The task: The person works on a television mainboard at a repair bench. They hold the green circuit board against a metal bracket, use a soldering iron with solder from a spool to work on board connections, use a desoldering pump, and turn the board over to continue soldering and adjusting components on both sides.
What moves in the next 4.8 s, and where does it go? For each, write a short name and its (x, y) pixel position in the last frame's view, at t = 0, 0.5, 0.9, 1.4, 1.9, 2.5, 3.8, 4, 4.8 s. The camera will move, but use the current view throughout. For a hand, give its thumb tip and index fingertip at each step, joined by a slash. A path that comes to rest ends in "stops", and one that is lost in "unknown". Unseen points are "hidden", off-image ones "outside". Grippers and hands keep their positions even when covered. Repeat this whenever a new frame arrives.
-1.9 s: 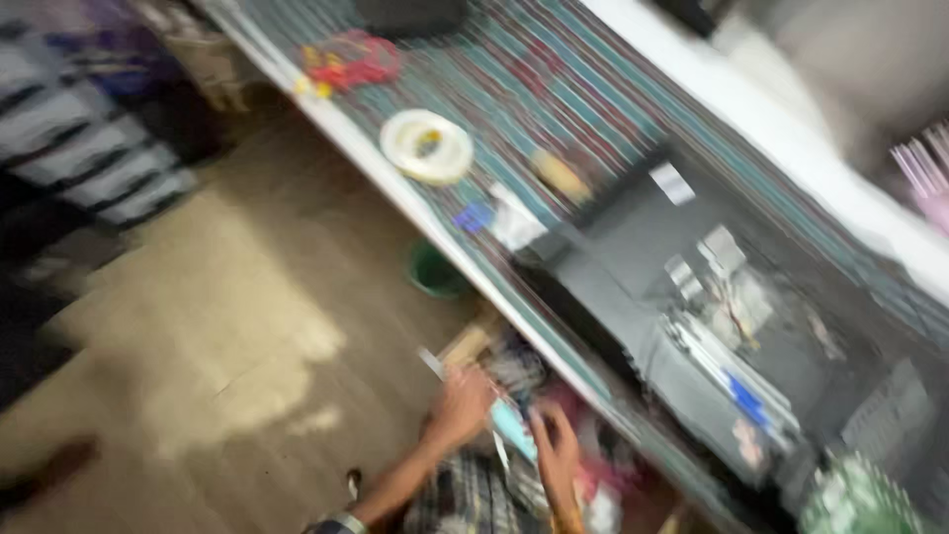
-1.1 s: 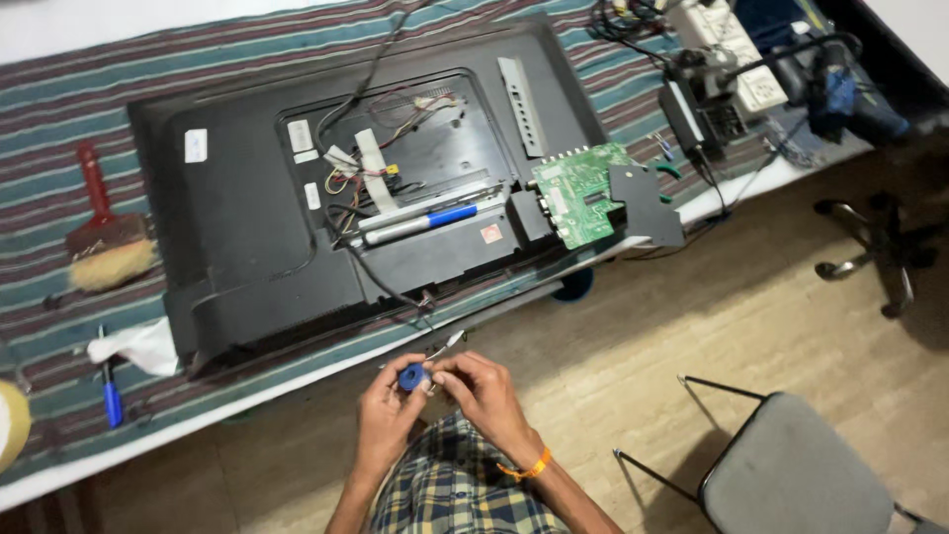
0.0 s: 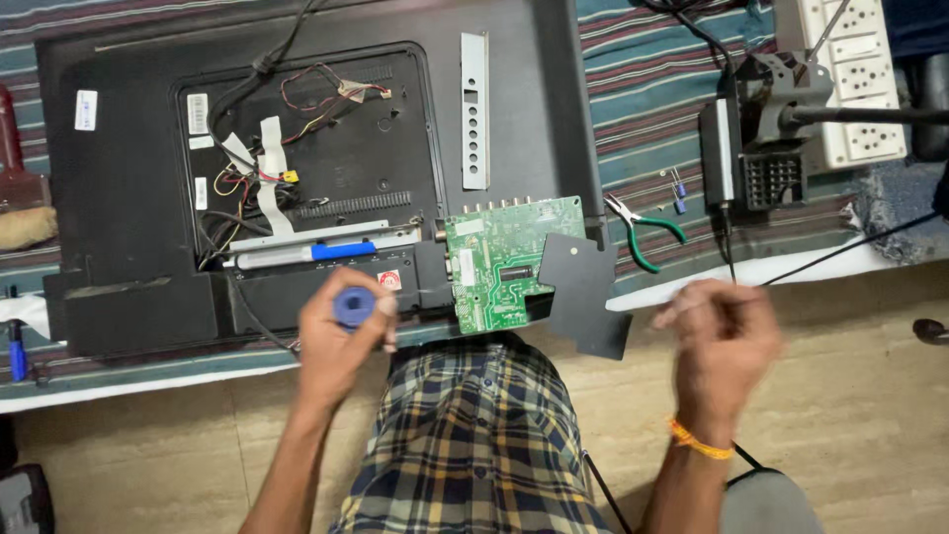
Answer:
blue solder wire spool: (353, 307) (384, 296) (371, 298) (370, 279) (373, 278) (380, 273) (437, 287) (436, 288) (425, 315)
grey soldering iron: (853, 114) (854, 117) (939, 200) (812, 222) (815, 213) (821, 270) (558, 302) (558, 299) (589, 283)
left hand: (393, 301)/(386, 300) (422, 286)/(411, 290) (406, 288)/(396, 288) (407, 272)/(398, 274) (411, 270)/(402, 272) (416, 266)/(408, 264) (464, 280)/(454, 278) (463, 281)/(453, 280) (454, 306)/(448, 303)
right hand: (687, 290)/(700, 288) (837, 121)/(866, 112) (925, 165)/(935, 163) (794, 193)/(806, 191) (783, 181)/(790, 182) (839, 286)/(818, 288) (553, 311)/(569, 297) (554, 311)/(569, 296) (568, 289)/(586, 267)

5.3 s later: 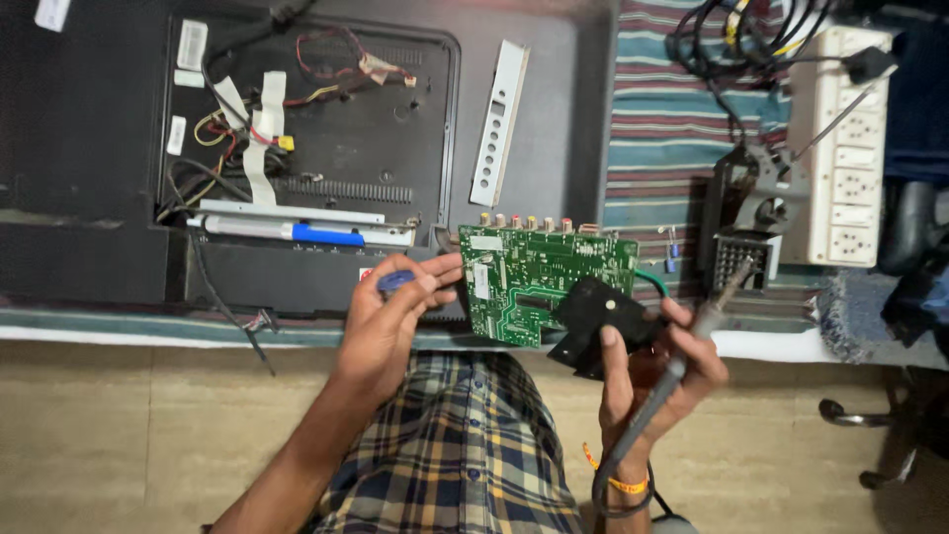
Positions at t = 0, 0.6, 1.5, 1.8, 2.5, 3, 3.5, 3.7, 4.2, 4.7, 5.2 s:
blue solder wire spool: (396, 283) (369, 288) (360, 297) (380, 360) (466, 475) (422, 434) (376, 312) (371, 308) (325, 335) (363, 294) (389, 297)
grey soldering iron: (682, 360) (614, 364) (598, 371) (608, 368) (645, 359) (643, 374) (613, 407) (603, 402) (643, 387) (573, 311) (585, 346)
green TV mainboard with black flap: (541, 282) (505, 297) (495, 304) (528, 313) (596, 341) (573, 344) (518, 316) (510, 312) (490, 317) (478, 278) (477, 276)
left hand: (431, 282)/(434, 282) (391, 289)/(386, 291) (379, 292)/(377, 294) (418, 361)/(413, 363) (508, 478)/(508, 461) (467, 441)/(454, 434) (406, 307)/(402, 311) (400, 302)/(398, 306) (368, 323)/(363, 326) (396, 284)/(392, 284) (425, 288)/(419, 286)
right hand: (606, 329)/(679, 333) (578, 334)/(611, 354) (569, 337)/(591, 362) (587, 344)/(607, 354) (629, 340)/(643, 350) (614, 348)/(645, 362) (585, 364)/(594, 400) (577, 359)/(585, 391) (588, 376)/(633, 372) (538, 289)/(575, 280) (571, 344)/(590, 311)

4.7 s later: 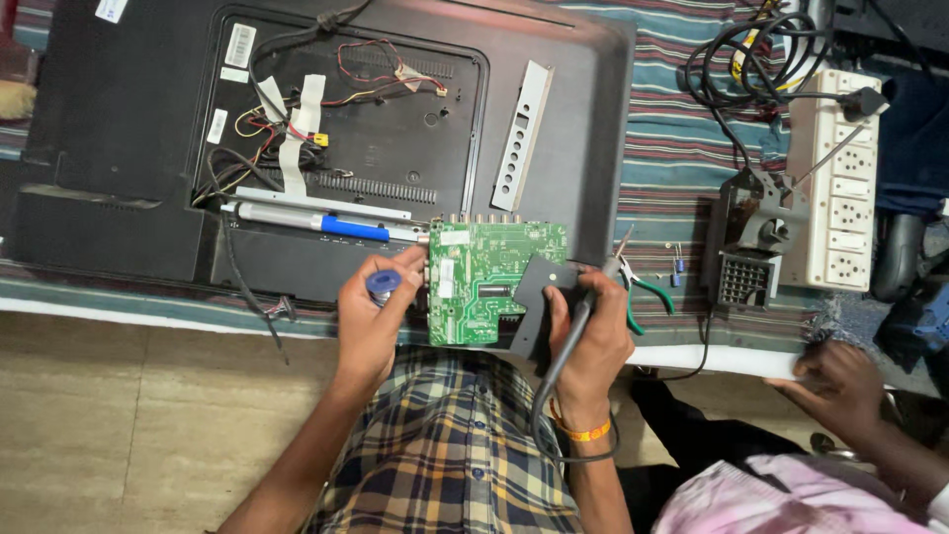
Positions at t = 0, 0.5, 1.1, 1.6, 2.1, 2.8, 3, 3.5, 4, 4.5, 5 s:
blue solder wire spool: (384, 285) (412, 287) (420, 283) stops
grey soldering iron: (584, 311) (597, 342) (539, 341) stops
left hand: (416, 277)/(412, 277) (447, 280)/(441, 278) stops
right hand: (551, 290)/(587, 282) (585, 339)/(603, 310) (522, 327)/(538, 315) (513, 331)/(528, 314) (515, 331)/(528, 315) (515, 330)/(528, 311) (517, 333)/(526, 312) (516, 330)/(527, 310) (518, 327)/(532, 309) (517, 330)/(528, 309) (518, 333)/(522, 312)

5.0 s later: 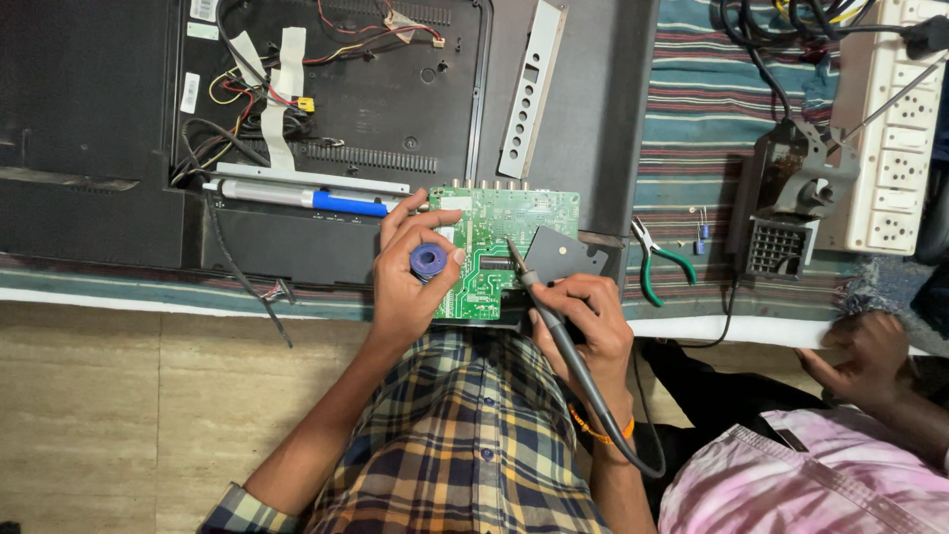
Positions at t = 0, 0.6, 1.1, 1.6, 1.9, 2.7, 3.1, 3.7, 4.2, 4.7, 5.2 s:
grey soldering iron: (552, 317) (553, 317) (552, 316) (560, 321) (555, 323) (554, 322) (552, 324) (552, 325) (576, 317) (564, 313) (550, 317)
left hand: (462, 256)/(453, 258) (463, 255)/(454, 257) (462, 255)/(453, 257) (463, 262)/(453, 260) (464, 263)/(454, 261) (466, 263)/(456, 263) (466, 263)/(456, 261) (469, 264)/(459, 262) (454, 255)/(448, 255) (445, 249)/(438, 248) (443, 250)/(436, 249)
right hand: (536, 311)/(540, 290) (534, 308)/(542, 287) (535, 310)/(543, 286) (541, 313)/(554, 294) (537, 313)/(546, 294) (536, 317)/(541, 294) (541, 323)/(529, 299) (540, 323)/(529, 299) (554, 307)/(567, 284) (548, 307)/(565, 287) (536, 312)/(547, 293)

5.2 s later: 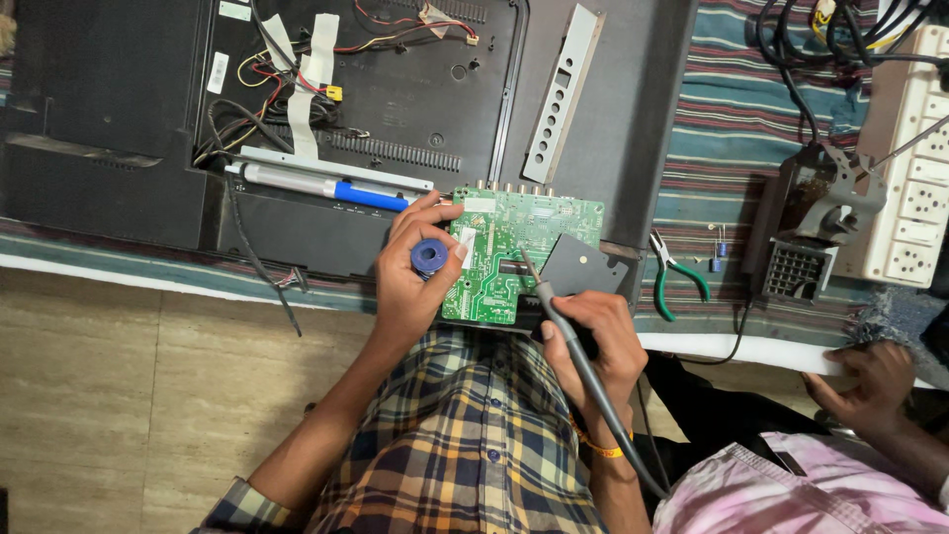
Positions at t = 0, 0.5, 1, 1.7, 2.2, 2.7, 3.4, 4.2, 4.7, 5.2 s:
right hand: (550, 320)/(564, 302) (543, 306)/(558, 286) (536, 306)/(549, 283) (540, 307)/(552, 281) (540, 306)/(551, 282) (538, 305)/(550, 282) (547, 305)/(561, 286) (537, 312)/(550, 289) stops

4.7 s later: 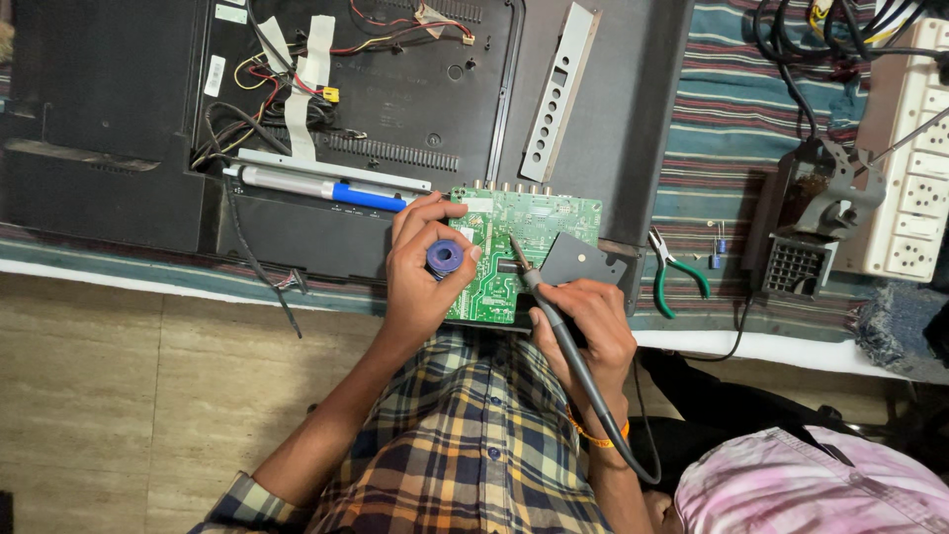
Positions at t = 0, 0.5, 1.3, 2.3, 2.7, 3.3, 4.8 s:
blue solder wire spool: (443, 258) (444, 257) (448, 258) (329, 252) (113, 329) (47, 470) outside
grey soldering iron: (553, 316) (554, 315) (553, 317) (566, 318) (445, 360) (360, 287) (509, 327)
left hand: (477, 253)/(467, 250) (478, 254)/(467, 249) (478, 255)/(468, 250) (365, 229)/(356, 231) (147, 292)/(148, 294) (74, 434)/(78, 437) (310, 212)/(316, 181)
right hand: (535, 310)/(547, 289) (535, 310)/(547, 287) (534, 311)/(542, 287) (546, 306)/(557, 282) (429, 368)/(431, 345) (333, 277)/(324, 251) (511, 325)/(532, 292)

